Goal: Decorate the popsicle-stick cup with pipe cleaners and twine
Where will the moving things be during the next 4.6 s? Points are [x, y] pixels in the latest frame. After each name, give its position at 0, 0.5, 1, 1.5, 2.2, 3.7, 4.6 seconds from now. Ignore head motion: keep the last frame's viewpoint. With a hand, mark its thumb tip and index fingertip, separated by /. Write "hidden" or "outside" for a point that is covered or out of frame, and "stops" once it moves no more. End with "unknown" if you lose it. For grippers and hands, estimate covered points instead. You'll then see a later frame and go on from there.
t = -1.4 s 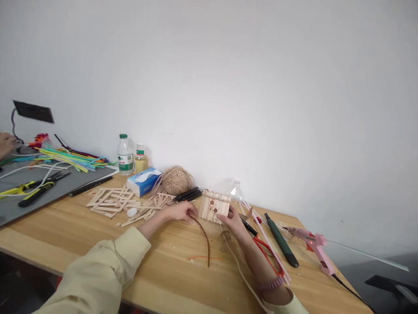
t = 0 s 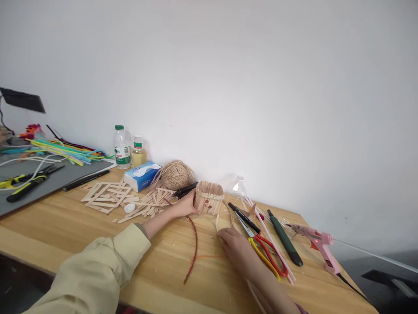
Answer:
brown pipe cleaner: [195, 234] [195, 234] [195, 234] [195, 234] [195, 234] [188, 215] [174, 235]
cream pipe cleaner: [248, 282] [252, 274] [253, 276] [249, 283] [198, 248] [196, 186] hidden
short orange pipe cleaner: [208, 256] [208, 256] [208, 256] [208, 256] [208, 256] [208, 253] [215, 233]
left hand: [201, 216]/[203, 189] [201, 215]/[203, 216] [214, 234]/[217, 237] [204, 230]/[210, 232] [206, 226]/[214, 230] [185, 171]/[182, 164] [163, 153]/[162, 157]
right hand: [224, 243]/[214, 242] [236, 231]/[233, 228] [256, 245]/[252, 244] [241, 250]/[237, 254] [233, 236]/[229, 239] [223, 256]/[213, 260] [179, 249]/[177, 253]

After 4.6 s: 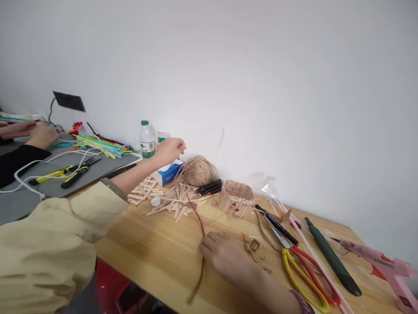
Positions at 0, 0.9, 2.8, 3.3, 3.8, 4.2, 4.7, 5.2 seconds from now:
cream pipe cleaner: hidden [175, 181] [189, 202] stops
ball of jute twine: [199, 172] [199, 172] [214, 137] [198, 169] [200, 170] stops
strand of jute twine: hidden hidden hidden hidden hidden [210, 175] [223, 159] [232, 206]
left hand: [187, 149]/[186, 153] [198, 158]/[196, 158] [192, 141]/[193, 141] [172, 146]/[172, 149] [197, 177]/[196, 157] [200, 180]/[199, 158] stops
right hand: [205, 252]/[203, 255] [210, 242]/[211, 247] [214, 137]/[218, 132] [200, 160]/[203, 158] [199, 168]/[202, 165] [207, 173]/[209, 173] [243, 162]/[238, 169] [265, 220]/[262, 231]

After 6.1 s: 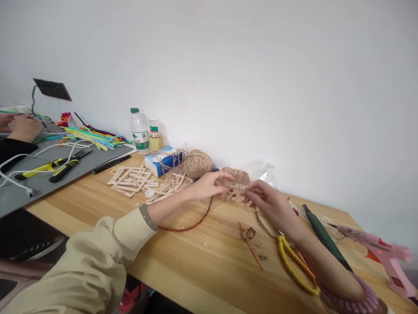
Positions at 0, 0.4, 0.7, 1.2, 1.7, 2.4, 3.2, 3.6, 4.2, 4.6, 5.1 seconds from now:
strand of jute twine: [236, 188] [251, 192] [254, 185] [269, 192] [258, 203] [238, 166] [248, 155] [251, 193] [250, 195] [244, 196] [244, 187]
left hand: [224, 190]/[234, 182] [239, 197]/[246, 189] [242, 196]/[246, 194] [225, 185]/[225, 187] [220, 175]/[221, 183] [194, 139]/[196, 146] [224, 139]/[224, 155] [247, 186]/[254, 179] [231, 183]/[240, 191] [241, 166]/[245, 174] [255, 192]/[251, 192]
right hand: [246, 191]/[243, 194] [265, 184]/[264, 187] [274, 177]/[274, 181] [326, 181]/[323, 183] [324, 210]/[320, 210] [290, 199]/[285, 212] [276, 182]/[265, 192] [258, 183]/[260, 202] [260, 202]/[258, 204] [249, 216]/[237, 211] [247, 191]/[242, 180]

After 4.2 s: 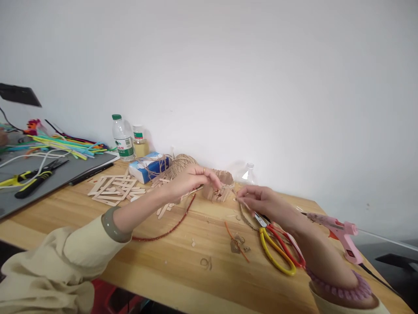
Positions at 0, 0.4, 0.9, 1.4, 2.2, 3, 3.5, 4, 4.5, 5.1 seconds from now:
strand of jute twine: [229, 192] [223, 193] [225, 185] [217, 181] [226, 182] [232, 183] [231, 191] [224, 190] [227, 192] [225, 215]
left hand: [212, 182]/[220, 189] [221, 166]/[225, 173] [233, 188]/[230, 189] [220, 194]/[219, 194] [216, 180]/[214, 183] [227, 194]/[228, 175] [230, 199]/[231, 201] [226, 197]/[224, 205] [225, 198]/[224, 204] [220, 215]/[223, 217]
right hand: [239, 197]/[237, 199] [225, 209]/[216, 206] [227, 189]/[223, 179] [224, 196]/[215, 182] [243, 183]/[241, 190] [246, 182]/[245, 191] [235, 188]/[237, 184] [230, 195]/[228, 192] [235, 198]/[226, 188] [225, 210]/[217, 218]

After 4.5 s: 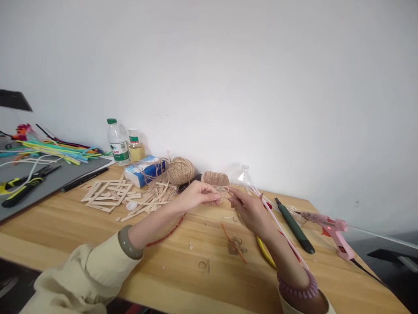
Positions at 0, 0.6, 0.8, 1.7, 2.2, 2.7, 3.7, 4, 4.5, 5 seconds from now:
strand of jute twine: [223, 194] [221, 217] [214, 201] [212, 210] [213, 203] [217, 202] [221, 199] [218, 202] [224, 189] [235, 188]
left hand: [221, 200]/[220, 206] [217, 217]/[220, 219] [210, 197]/[211, 198] [212, 210]/[214, 214] [211, 204]/[215, 202] [216, 203]/[216, 192] [220, 200]/[221, 202] [218, 197]/[220, 203] [218, 181]/[220, 183] [230, 187]/[227, 182]
right hand: [231, 200]/[222, 190] [221, 212]/[214, 220] [220, 213]/[214, 219] [211, 210]/[213, 226] [211, 209]/[209, 212] [219, 200]/[217, 202] [220, 199]/[219, 196] [219, 199]/[216, 204] [230, 193]/[228, 198] [242, 186]/[239, 193]

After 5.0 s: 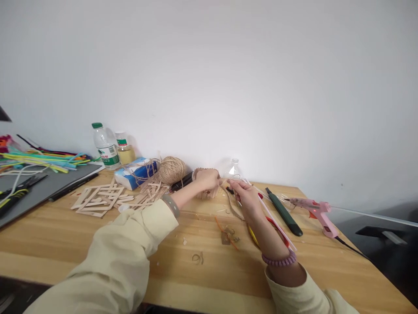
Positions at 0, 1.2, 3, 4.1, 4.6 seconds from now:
popsicle-stick cup: [206, 183] [208, 190] [209, 191] [204, 187] [202, 182]
strand of jute twine: [224, 181] [211, 186] [213, 186] [210, 187] [208, 182]
left hand: [221, 180]/[219, 176] [205, 191]/[213, 186] [212, 187]/[212, 185] [207, 184]/[208, 176] [205, 180]/[207, 172]
right hand: [229, 178]/[228, 185] [211, 186]/[211, 190] [216, 185]/[216, 183] [217, 190]/[218, 192] [215, 191]/[216, 192]

